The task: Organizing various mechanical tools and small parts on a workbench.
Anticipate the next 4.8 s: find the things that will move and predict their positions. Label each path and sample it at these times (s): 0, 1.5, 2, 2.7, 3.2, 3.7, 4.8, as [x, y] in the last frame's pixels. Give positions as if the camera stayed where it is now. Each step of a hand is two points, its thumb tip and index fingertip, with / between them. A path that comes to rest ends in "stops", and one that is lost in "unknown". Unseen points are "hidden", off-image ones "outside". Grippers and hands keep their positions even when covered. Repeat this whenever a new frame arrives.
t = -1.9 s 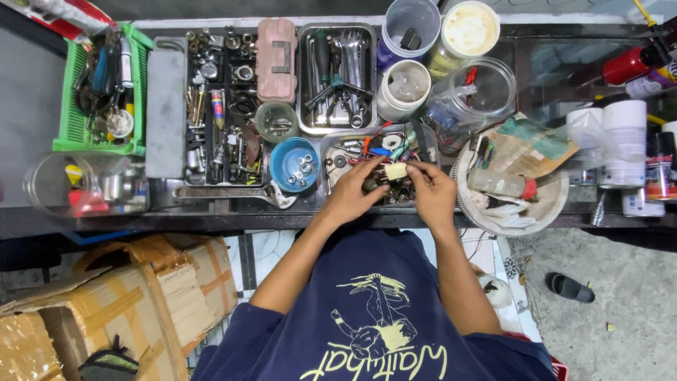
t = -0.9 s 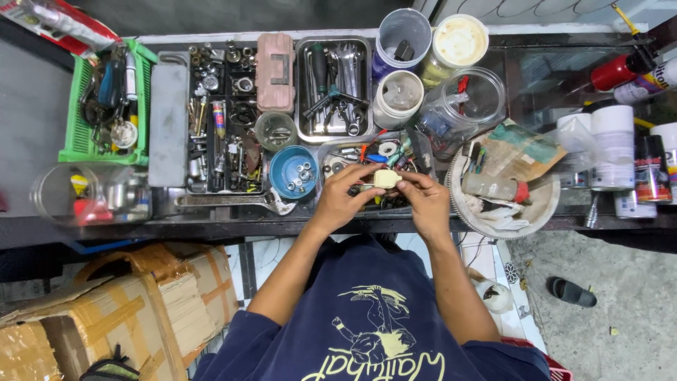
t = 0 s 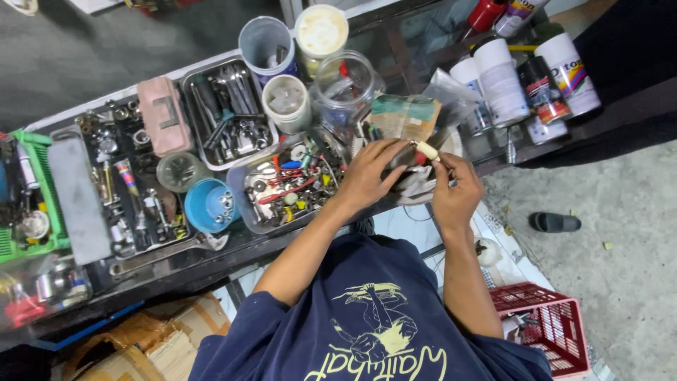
black angled spark plug cap: hidden hidden [287, 200] [285, 193] [283, 187] [282, 196] [286, 186]
left hand: [403, 169]/[406, 141] [291, 209]/[287, 190] [286, 210]/[282, 197] [285, 207]/[278, 187] [273, 203]/[264, 187] [265, 206]/[262, 197] [284, 203]/[283, 187]
right hand: [438, 162]/[443, 154] [312, 209]/[302, 203] [299, 211]/[293, 200] [292, 197]/[289, 188] [302, 185]/[298, 172] [296, 200]/[292, 183] [294, 192]/[291, 178]

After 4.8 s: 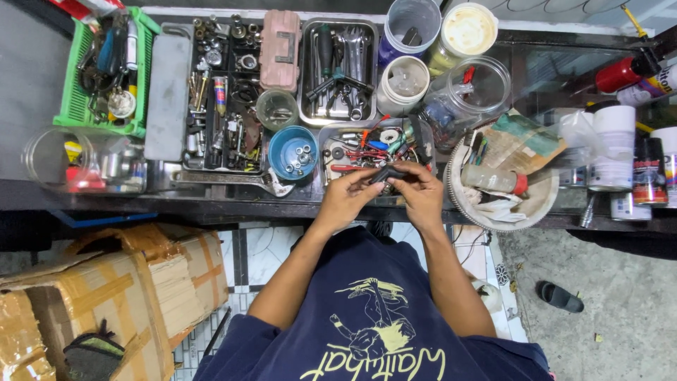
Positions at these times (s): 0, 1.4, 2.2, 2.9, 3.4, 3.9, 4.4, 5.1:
black angled spark plug cap: [386, 173] [454, 106] hidden hidden hidden hidden hidden hidden
red wire with bulb socket: [365, 140] [365, 140] [365, 140] [365, 140] [366, 141] [365, 137] [385, 130] [366, 126]
left hand: [380, 188]/[380, 172] [459, 113]/[463, 91] [384, 151]/[385, 136] [370, 170]/[367, 154] [353, 156]/[355, 152] [356, 148]/[359, 140] [366, 150]/[368, 126] [354, 122]/[357, 115]
right hand: [392, 181]/[396, 167] [507, 91]/[515, 76] [411, 149]/[413, 136] [379, 159]/[382, 148] [372, 162]/[373, 148] [371, 153]/[368, 147] [399, 126]/[393, 121] [388, 140]/[388, 130]

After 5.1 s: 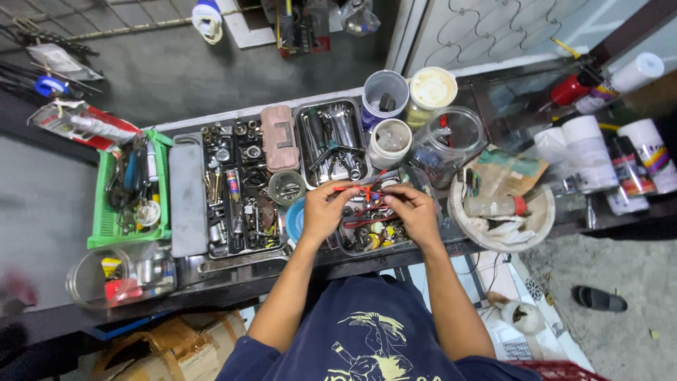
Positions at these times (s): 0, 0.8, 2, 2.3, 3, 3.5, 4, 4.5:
red wire with bulb socket: [365, 190] [379, 190] [371, 189] [361, 189] [360, 189] [375, 184] [376, 189] [365, 189]
left hand: [355, 191]/[356, 185] [373, 179]/[375, 174] [369, 181]/[370, 176] [359, 182]/[357, 178] [358, 181]/[356, 177] [371, 178]/[372, 171] [374, 182]/[375, 175] [365, 182]/[366, 176]
right hand: [388, 199]/[385, 191] [387, 192]/[385, 186] [382, 186]/[382, 178] [385, 187]/[393, 183] [393, 175]/[393, 167] [385, 181]/[383, 170] [381, 181]/[384, 167] [378, 184]/[379, 178]

